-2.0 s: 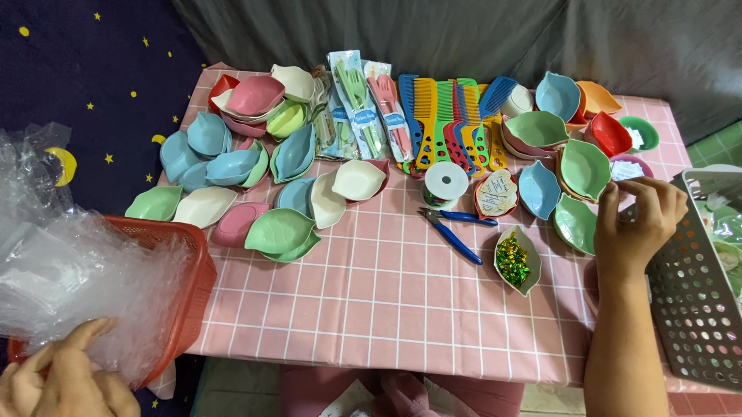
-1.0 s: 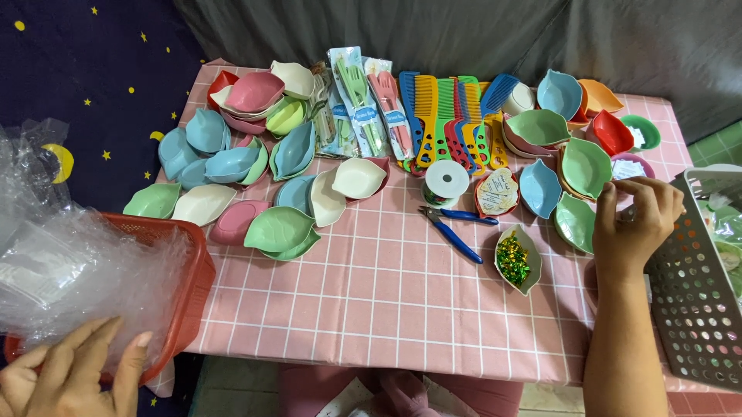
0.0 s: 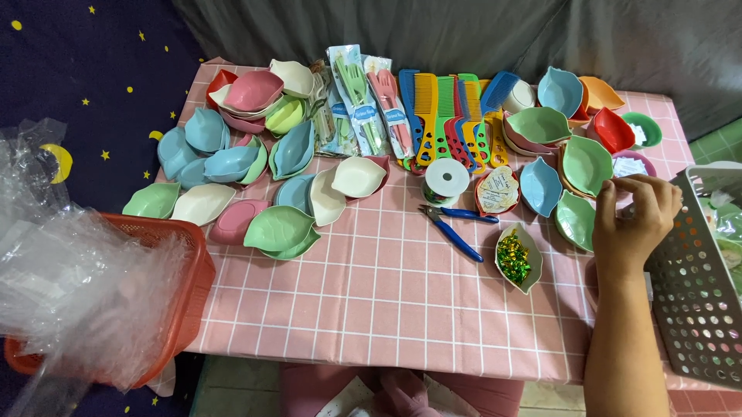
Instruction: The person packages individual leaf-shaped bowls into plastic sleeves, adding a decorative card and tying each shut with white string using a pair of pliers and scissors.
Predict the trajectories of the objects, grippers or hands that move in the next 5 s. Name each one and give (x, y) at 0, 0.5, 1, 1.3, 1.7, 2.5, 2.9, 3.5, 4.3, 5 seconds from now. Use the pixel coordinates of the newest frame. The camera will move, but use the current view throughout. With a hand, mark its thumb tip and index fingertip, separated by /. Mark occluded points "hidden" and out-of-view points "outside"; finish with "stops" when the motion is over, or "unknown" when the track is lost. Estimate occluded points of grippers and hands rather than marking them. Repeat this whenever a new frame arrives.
clear plastic sleeve: hidden (397, 321) (400, 291) (396, 293) (431, 291) (430, 275) (427, 291) (433, 294) (442, 303) (404, 294)
green leaf-shaped bowl: (587, 164) (587, 164) (587, 164) (587, 164) (587, 164) (579, 162) (583, 164) (593, 172) (469, 220) (431, 266)
right hand: (613, 180)/(614, 185) (616, 181)/(618, 187) (620, 181)/(621, 188) (623, 182)/(621, 187) (607, 199)/(606, 201) (596, 148)/(595, 133) (605, 140)/(604, 135) (631, 172)/(635, 149) (489, 204)/(475, 182) (454, 246)/(446, 240)

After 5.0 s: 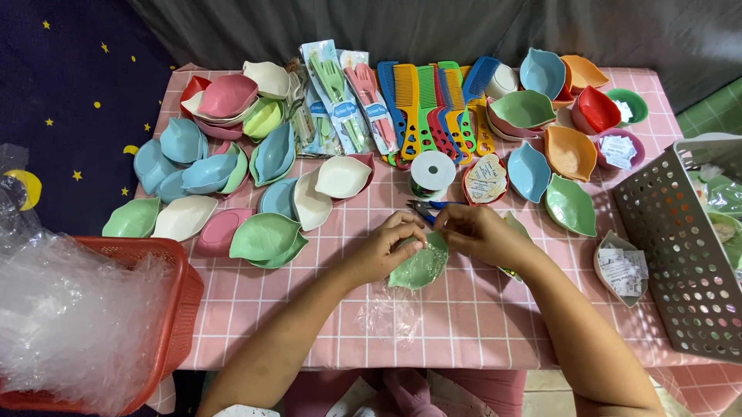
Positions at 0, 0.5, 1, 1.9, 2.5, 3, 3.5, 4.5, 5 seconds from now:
clear plastic sleeve: (397, 292) (394, 288) (389, 289) (406, 251) (409, 244) (418, 260) (420, 262) (416, 255) (418, 278)
green leaf-shaped bowl: (420, 263) (412, 266) (410, 275) (406, 258) (412, 252) (419, 269) (419, 270) (415, 265) (415, 282)
heart-shaped card: (485, 178) (485, 178) (485, 178) (485, 178) (485, 178) (468, 192) (440, 239) (415, 259) (416, 279)
left hand: (420, 246)/(424, 247) (403, 244)/(403, 236) (405, 235)/(410, 236) (403, 235)/(409, 235) (410, 231)/(422, 232) (419, 237)/(431, 252) (429, 235)/(440, 255) (421, 236)/(431, 233) (432, 261)/(440, 255)
right hand: (444, 238)/(436, 233) (437, 242)/(433, 237) (433, 244)/(427, 239) (441, 233)/(436, 229) (494, 175)/(506, 177) (478, 194)/(480, 186) (460, 227)/(451, 229) (439, 235)/(435, 218) (430, 246)/(433, 249)

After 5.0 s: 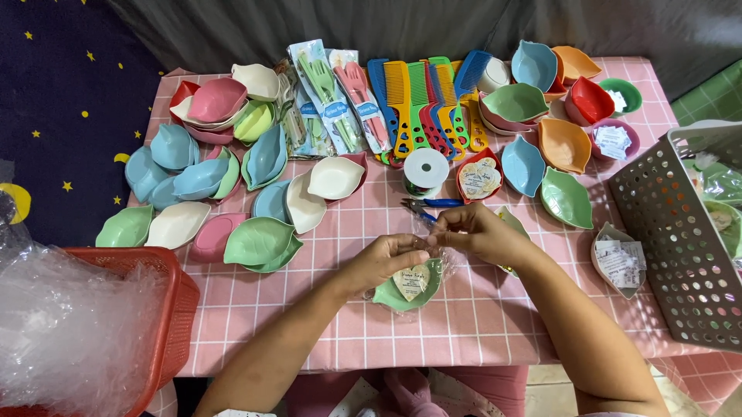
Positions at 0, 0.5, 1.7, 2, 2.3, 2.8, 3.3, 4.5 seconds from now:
heart-shaped card: (410, 280) (407, 295) (406, 288) (403, 292) (400, 294) hidden hidden (410, 299)
left hand: (428, 260)/(436, 254) (423, 252)/(432, 261) (439, 257)/(428, 258) (423, 253)/(414, 262) (422, 252)/(411, 263) (433, 265)/(413, 260) (428, 267)/(414, 264) (420, 247)/(434, 245)
right hand: (425, 245)/(428, 249) (428, 249)/(428, 247) (423, 243)/(422, 243) (423, 241)/(421, 234) (427, 244)/(425, 234) (428, 240)/(422, 228) (425, 251)/(417, 239) (426, 242)/(417, 233)

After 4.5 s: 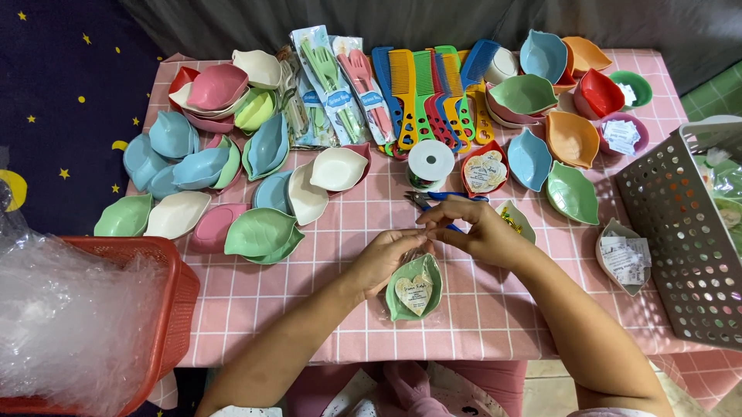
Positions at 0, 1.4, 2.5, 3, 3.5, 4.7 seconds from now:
clear plastic sleeve: (414, 280) (408, 265) (413, 264) (420, 269) (438, 272) (432, 265)
green leaf-shaped bowl: (414, 288) (408, 271) (414, 271) (422, 275) (441, 278) (434, 271)
heart-shaped card: (413, 293) (406, 273) (412, 273) (419, 277) (440, 277) (432, 272)
metallic twist tie: hidden hidden (509, 226) (470, 224) (422, 244) (419, 229)
left hand: (423, 241)/(437, 239) (409, 223)/(417, 225) (408, 224)/(416, 227) (414, 221)/(422, 224) (419, 226)/(426, 229) (415, 230)/(422, 220)
right hand: (429, 235)/(421, 227) (508, 234)/(517, 235) (516, 228)/(510, 229) (472, 226)/(471, 231) (429, 247)/(425, 247) (427, 230)/(422, 229)

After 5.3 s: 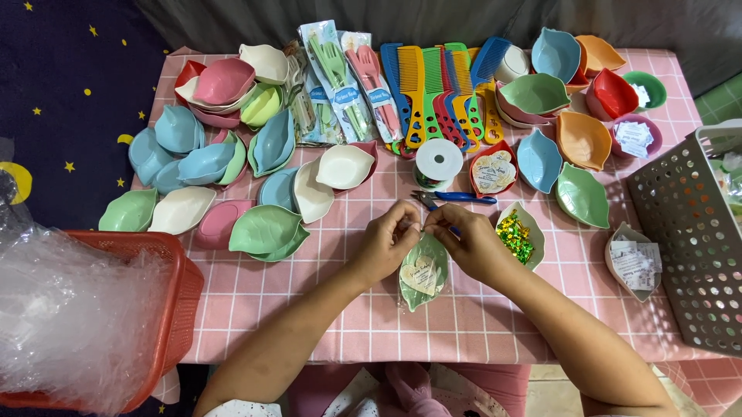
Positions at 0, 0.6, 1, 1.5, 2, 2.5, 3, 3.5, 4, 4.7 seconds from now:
clear plastic sleeve: (422, 268) (420, 259) (423, 261) (422, 250) (420, 257) (429, 262) (434, 255) (428, 254) (437, 268) (413, 260)
green leaf-shaped bowl: (423, 272) (420, 265) (423, 266) (422, 256) (420, 261) (430, 265) (435, 259) (430, 258) (438, 273) (413, 268)
heart-shaped card: (420, 275) (418, 267) (423, 270) (420, 261) (420, 263) (432, 267) (435, 261) (428, 260) (437, 274) (410, 268)
left hand: (417, 226)/(419, 221) (423, 219)/(425, 212) (416, 216)/(421, 209) (424, 219)/(425, 205) (422, 221)/(426, 207) (417, 223)/(423, 218) (423, 228)/(426, 220) (422, 227)/(431, 217) (424, 236)/(428, 231) (414, 221)/(405, 193)
right hand: (431, 229)/(427, 226) (423, 225)/(422, 225) (422, 226)/(424, 224) (434, 219)/(428, 214) (424, 227)/(421, 222) (424, 229)/(423, 224) (427, 227)/(428, 220) (428, 223)/(428, 221) (430, 228)/(429, 226) (416, 231)/(411, 220)

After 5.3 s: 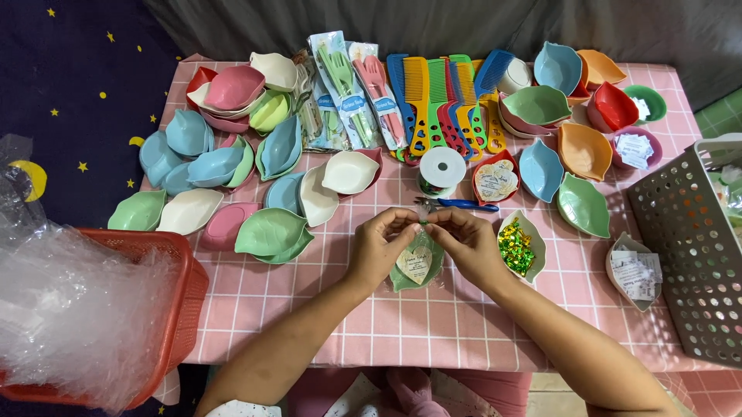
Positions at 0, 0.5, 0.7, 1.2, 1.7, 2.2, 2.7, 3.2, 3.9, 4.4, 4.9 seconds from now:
left hand: (419, 227)/(419, 215) (421, 228)/(420, 222) (422, 227)/(421, 221) (422, 226)/(422, 221) (423, 224)/(423, 218) (423, 224)/(429, 211) (421, 226)/(422, 214) (424, 230)/(422, 227) (426, 231)/(425, 233) (426, 229)/(420, 232) (426, 224)/(423, 226)

